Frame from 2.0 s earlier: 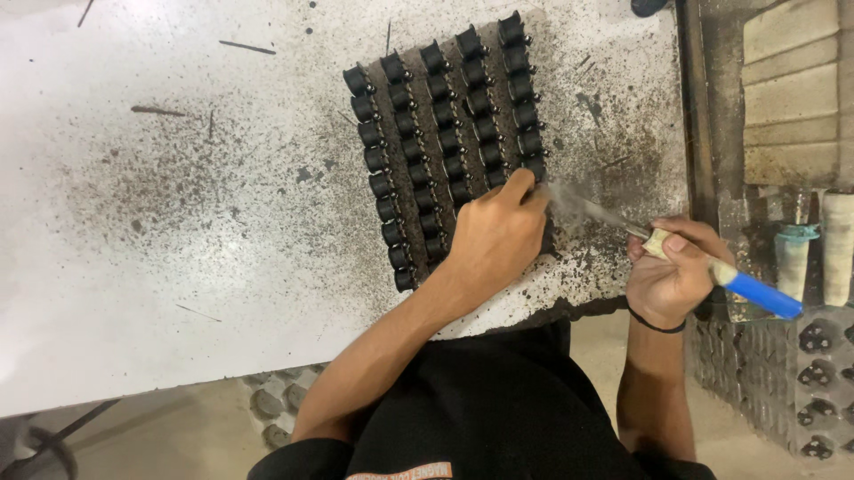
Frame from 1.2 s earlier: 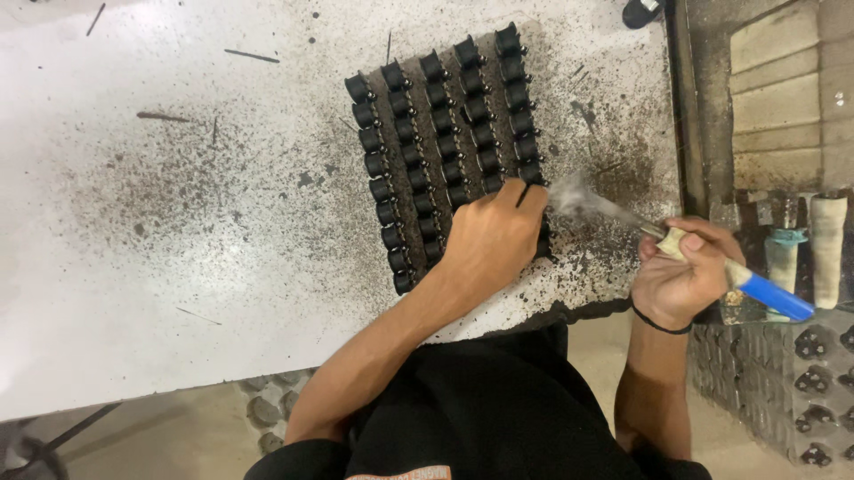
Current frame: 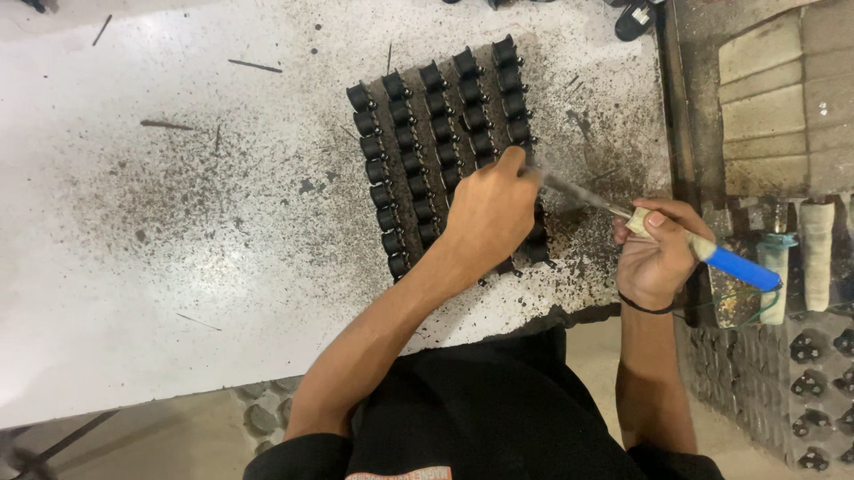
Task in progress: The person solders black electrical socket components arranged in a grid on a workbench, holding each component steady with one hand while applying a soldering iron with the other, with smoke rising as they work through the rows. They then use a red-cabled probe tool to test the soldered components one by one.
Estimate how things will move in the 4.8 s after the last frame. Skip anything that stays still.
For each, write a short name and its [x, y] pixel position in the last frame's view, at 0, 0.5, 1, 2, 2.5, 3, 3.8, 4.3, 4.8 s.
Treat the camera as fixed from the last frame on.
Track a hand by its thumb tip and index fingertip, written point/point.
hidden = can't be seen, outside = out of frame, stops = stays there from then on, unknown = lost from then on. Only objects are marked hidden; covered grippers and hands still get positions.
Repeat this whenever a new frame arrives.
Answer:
soldering iron with blue and cream handle: [667, 233] [672, 232] [685, 226] [666, 209] [665, 210] [670, 205] [658, 184] [660, 176] [664, 179]
left hand: [524, 189]/[531, 180] [524, 194]/[527, 185] [521, 190]/[533, 173] [518, 164]/[526, 158] [516, 168]/[526, 157] [515, 161]/[521, 153] [507, 141]/[521, 130] [514, 138]/[521, 129] [517, 135]/[519, 134]
right hand: [661, 216]/[646, 209] [667, 215]/[655, 206] [682, 211]/[665, 205] [658, 189]/[646, 181] [661, 190]/[649, 182] [664, 186]/[650, 178] [649, 165]/[637, 154] [650, 159]/[638, 151] [654, 159]/[643, 150]

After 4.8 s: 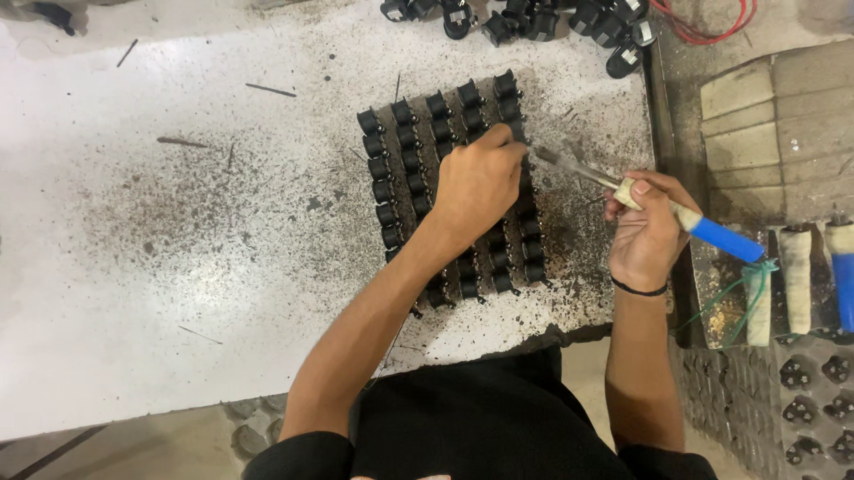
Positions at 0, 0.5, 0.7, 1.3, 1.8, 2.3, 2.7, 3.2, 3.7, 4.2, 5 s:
soldering iron with blue and cream handle: [654, 205] [665, 183] [650, 182] [649, 175] [651, 175] [656, 175] [649, 159] [643, 155] [644, 155] [643, 153] [633, 126]
thin length of solder wire: [395, 340] [399, 333] [401, 329] hidden hidden hidden [394, 333] [384, 335] [381, 338] [384, 335] [369, 336]
left hand: [514, 161]/[516, 160] [524, 140]/[544, 121] [522, 73]/[545, 39] [507, 135]/[513, 134] [510, 137]/[514, 138] [516, 129]/[516, 125] [530, 44]/[555, 6] [506, 107]/[513, 107] [508, 114]/[512, 110] [510, 103]/[510, 103] [496, 79]/[507, 74]
right hand: [644, 187]/[634, 178] [659, 165]/[649, 159] [639, 164]/[630, 156] [638, 156]/[626, 150] [644, 157]/[632, 149] [647, 154]/[637, 149] [630, 140]/[624, 131] [625, 137]/[618, 128] [635, 134]/[627, 130] [627, 135]/[619, 128] [615, 105]/[609, 97]

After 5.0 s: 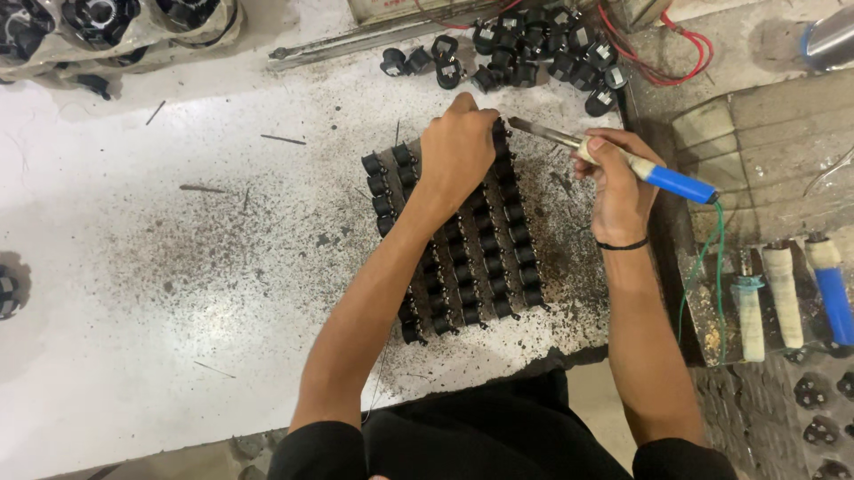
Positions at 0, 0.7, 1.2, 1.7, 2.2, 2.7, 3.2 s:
soldering iron with blue and cream handle: [617, 157] [619, 156] [619, 160] [620, 159] [621, 157] [719, 298] outside
left hand: [487, 121]/[497, 116] [496, 119]/[502, 117] [495, 121]/[495, 123] [496, 120]/[502, 118] [498, 114]/[498, 112] [340, 214]/[349, 193] [302, 267]/[305, 256]
right hand: [598, 140]/[592, 133] [600, 140]/[593, 132] [602, 139]/[593, 137] [605, 138]/[595, 134] [607, 139]/[597, 134] [712, 259]/[720, 247] outside

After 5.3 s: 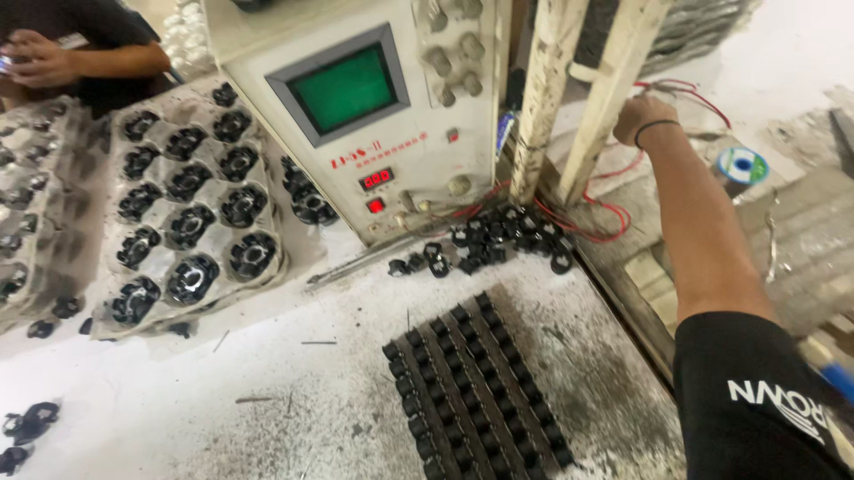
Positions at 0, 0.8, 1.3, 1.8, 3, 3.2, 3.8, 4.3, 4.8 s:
test probe with red cable: [647, 96] [678, 150] [701, 169] outside [636, 418] [638, 421] [634, 436] [626, 434] [610, 406]
left hand: [198, 47]/outside [515, 316]/[507, 260] [579, 213]/[574, 205] outside/[760, 478] outside outside outside outside outside
right hand: [606, 120]/[611, 105] [650, 134]/[646, 117] [647, 82]/[652, 85] outside [657, 401]/[617, 382] [656, 409]/[612, 387] [618, 437]/[615, 421] [612, 431]/[608, 412] [600, 407]/[594, 390]

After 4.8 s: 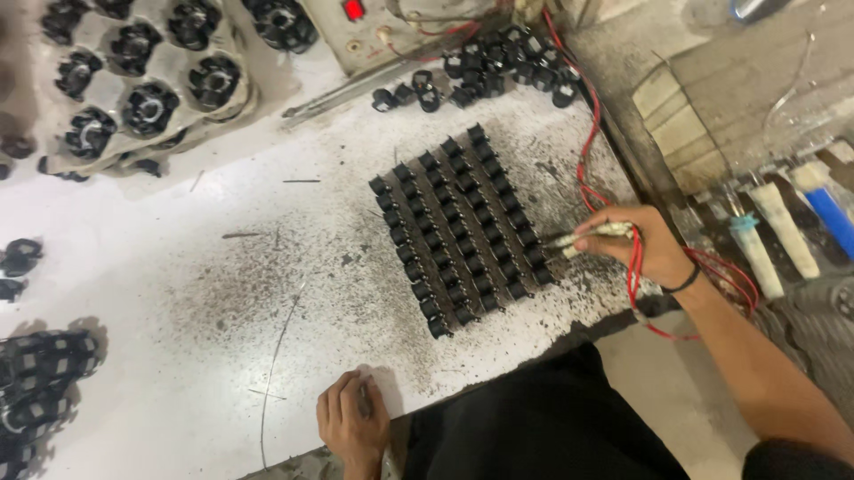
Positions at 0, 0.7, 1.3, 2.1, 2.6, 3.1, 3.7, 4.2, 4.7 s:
test probe with red cable: [594, 233] [586, 216] [578, 196] [574, 166] [562, 153] [551, 138] [545, 112] [534, 104] [501, 114]
right hand: [580, 249]/[578, 235] [570, 228]/[568, 215] [563, 207]/[562, 195] [559, 181]/[558, 171] [551, 169]/[549, 157] [537, 152]/[538, 141] [531, 129]/[530, 117] [518, 118]/[518, 106] [485, 131]/[485, 116]

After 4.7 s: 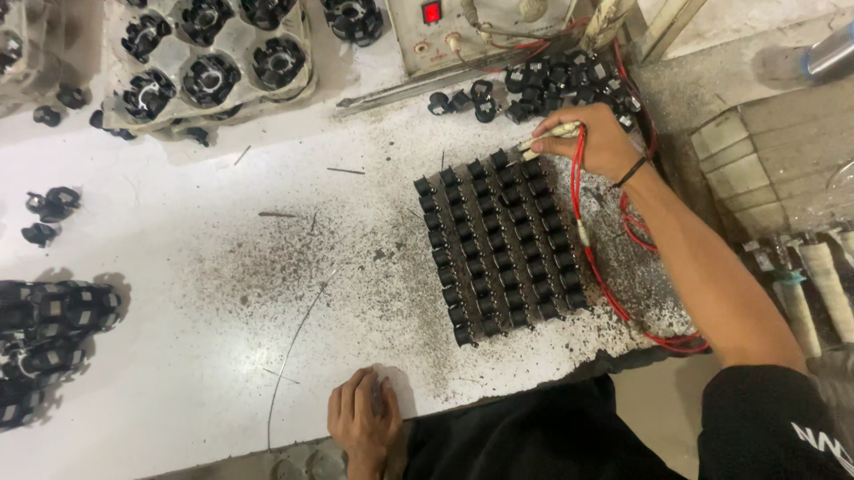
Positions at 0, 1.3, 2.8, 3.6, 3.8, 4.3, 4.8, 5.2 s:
test probe with red cable: [550, 135] [572, 175] [589, 231] [585, 251] [589, 251] [596, 270] [612, 291] [601, 290]
right hand: [531, 148]/[532, 133] [561, 191]/[562, 175] [577, 245]/[579, 230] [573, 265]/[572, 249] [581, 265]/[579, 249] [580, 286]/[579, 267] [600, 310]/[596, 290] [590, 308]/[587, 289]

